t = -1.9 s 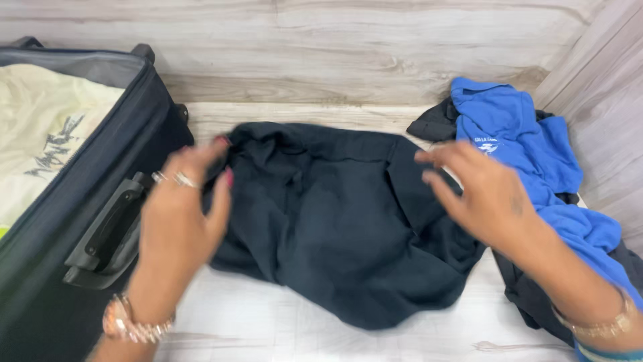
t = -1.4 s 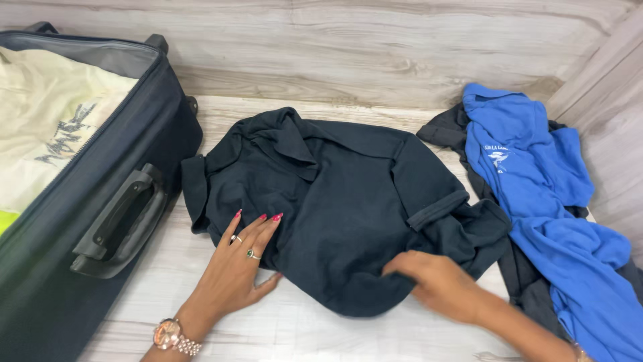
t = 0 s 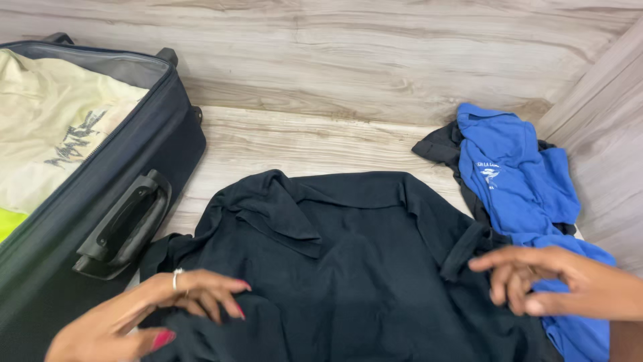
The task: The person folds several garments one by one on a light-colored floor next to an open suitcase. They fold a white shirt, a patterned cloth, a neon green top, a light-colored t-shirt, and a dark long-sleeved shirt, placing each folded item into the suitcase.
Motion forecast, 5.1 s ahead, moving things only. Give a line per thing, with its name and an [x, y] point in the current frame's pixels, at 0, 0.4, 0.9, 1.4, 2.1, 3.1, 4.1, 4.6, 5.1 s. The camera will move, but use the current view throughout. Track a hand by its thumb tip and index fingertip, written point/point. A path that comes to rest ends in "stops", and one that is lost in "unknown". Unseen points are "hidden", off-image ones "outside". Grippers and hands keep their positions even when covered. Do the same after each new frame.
dark navy polo shirt: [342, 277] [346, 274] [328, 252] [341, 255] [338, 234] [322, 220] [326, 236] [339, 235] [380, 233]
left hand: [169, 331]/[226, 279] [273, 223]/[285, 176] [217, 108]/[206, 102] [282, 230]/[265, 189] [292, 230]/[279, 187] [220, 293]/[175, 256] [210, 323]/[193, 272] [175, 268]/[197, 236] [279, 208]/[276, 181]
right hand: [525, 307]/[480, 268] [426, 218]/[430, 177] [415, 224]/[424, 205] [470, 143]/[467, 133] [419, 254]/[408, 225] [417, 275]/[412, 263] [424, 355]/[394, 327] [405, 266]/[390, 238] [439, 197]/[443, 172]

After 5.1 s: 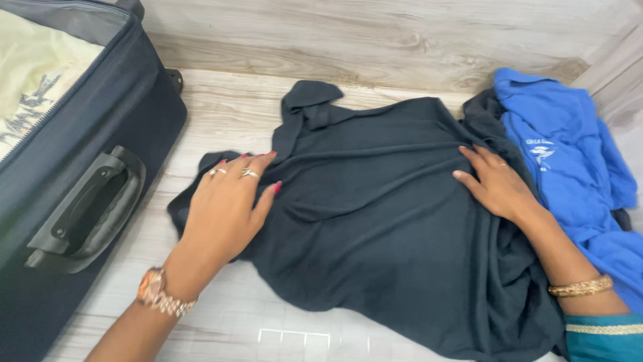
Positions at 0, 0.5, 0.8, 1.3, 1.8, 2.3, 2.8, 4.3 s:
dark navy polo shirt: [387, 216] [376, 205] [375, 202] [384, 197] [370, 197] [361, 211] [345, 217] [361, 215]
left hand: [273, 193]/[268, 162] [204, 216]/[217, 199] [234, 229]/[236, 192] [193, 218]/[204, 211] [213, 218]/[221, 205] [196, 215]/[175, 214] [109, 204]/[113, 183] [213, 193]/[210, 162]
right hand: [453, 174]/[458, 145] [316, 345]/[288, 313] [307, 273]/[272, 260] [331, 244]/[306, 240] [312, 262]/[291, 248] [332, 190]/[332, 219] [323, 253]/[314, 198] [446, 343]/[438, 296]

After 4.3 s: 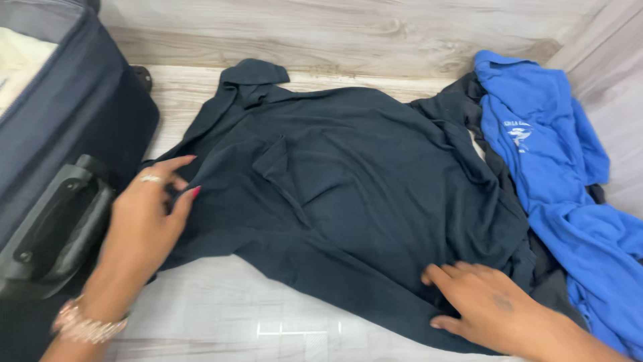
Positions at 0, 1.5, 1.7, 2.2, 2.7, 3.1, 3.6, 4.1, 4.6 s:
dark navy polo shirt: [347, 206] [321, 227] [317, 231] [323, 223] [330, 221] [326, 216] [316, 224] [330, 222] [326, 218]
left hand: [190, 197]/[183, 164] [139, 277]/[131, 248] [183, 247]/[174, 227] [316, 300]/[307, 289] [298, 306]/[285, 294] [275, 277]/[270, 246] [249, 343]/[262, 330] [203, 233]/[195, 207] [159, 204]/[139, 174]
right hand: [439, 325]/[427, 280] [578, 221]/[580, 203] [540, 203]/[542, 184] [566, 211]/[559, 196] [605, 216]/[596, 202] [544, 238]/[542, 210] [548, 276]/[519, 242] [445, 252]/[418, 226] [453, 249]/[452, 236]

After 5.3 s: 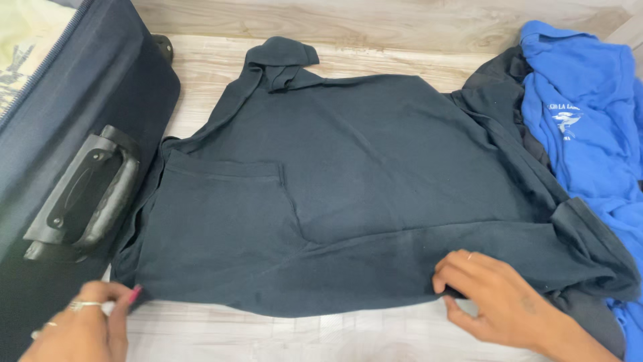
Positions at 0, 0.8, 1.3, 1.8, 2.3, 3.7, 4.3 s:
dark navy polo shirt: [352, 201] [351, 203] [340, 216] [354, 215] [350, 208] [352, 219] [350, 205]
left hand: [127, 302]/[113, 297] [116, 305]/[117, 263] [316, 177]/[287, 125] [286, 89]/[264, 60] [276, 23]/[263, 22] [228, 111]/[205, 120] [230, 109]/[201, 71]
right hand: [449, 300]/[446, 285] [458, 317]/[436, 284] [475, 148]/[466, 116] [556, 115]/[549, 92] [504, 124]/[501, 88] [428, 139]/[420, 123] [455, 118]/[445, 107]

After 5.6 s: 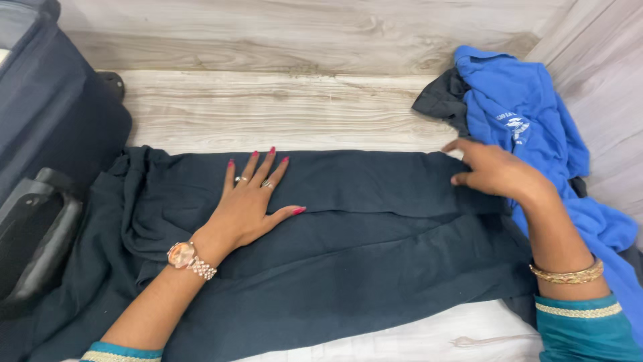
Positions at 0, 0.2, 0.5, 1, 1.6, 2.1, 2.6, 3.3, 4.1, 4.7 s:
dark navy polo shirt: [296, 246] [299, 242] [304, 240] [301, 240] [301, 241] [299, 237] [294, 236] [295, 238] [306, 220] [311, 221]
left hand: [302, 210]/[284, 156] [291, 211]/[270, 157] [286, 211]/[259, 157] [285, 211]/[258, 157] [285, 210]/[255, 157] [303, 254]/[290, 226] [318, 325]/[327, 297] [326, 350]/[345, 292] [265, 286]/[264, 230] [150, 194]/[155, 168]
right hand: [455, 179]/[450, 144] [498, 129]/[503, 103] [468, 171]/[477, 136] [486, 117]/[473, 125] [482, 139]/[475, 111] [492, 173]/[495, 162] [525, 205]/[540, 203] [508, 240]/[513, 215] [445, 204]/[455, 159] [248, 236]/[254, 210]

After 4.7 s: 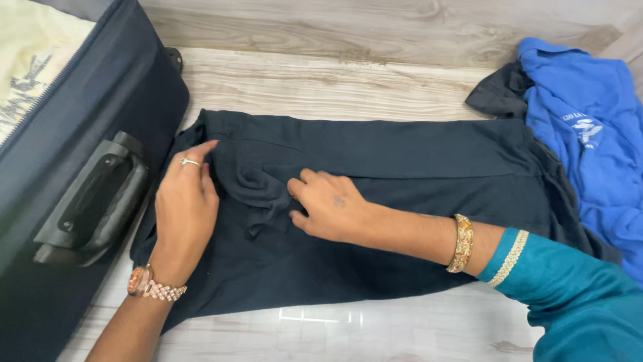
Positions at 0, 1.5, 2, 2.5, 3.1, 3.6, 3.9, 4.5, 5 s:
dark navy polo shirt: [352, 211] [358, 212] [358, 213] [360, 212] [362, 212] [357, 209] [357, 209] [341, 204] [347, 206]
left hand: [207, 168]/[214, 144] [210, 193]/[203, 175] [204, 186]/[217, 169] [226, 217]/[220, 191] [209, 204]/[202, 183] [356, 183]/[356, 162] [474, 175]/[482, 154] [526, 135]/[508, 127] [568, 147]/[581, 116]
right hand: [290, 219]/[297, 195] [294, 241]/[265, 232] [297, 232]/[276, 219] [293, 258]/[267, 220] [288, 262]/[264, 262] [429, 219]/[419, 200] [565, 243]/[585, 217] [569, 245]/[583, 234] [599, 251]/outside

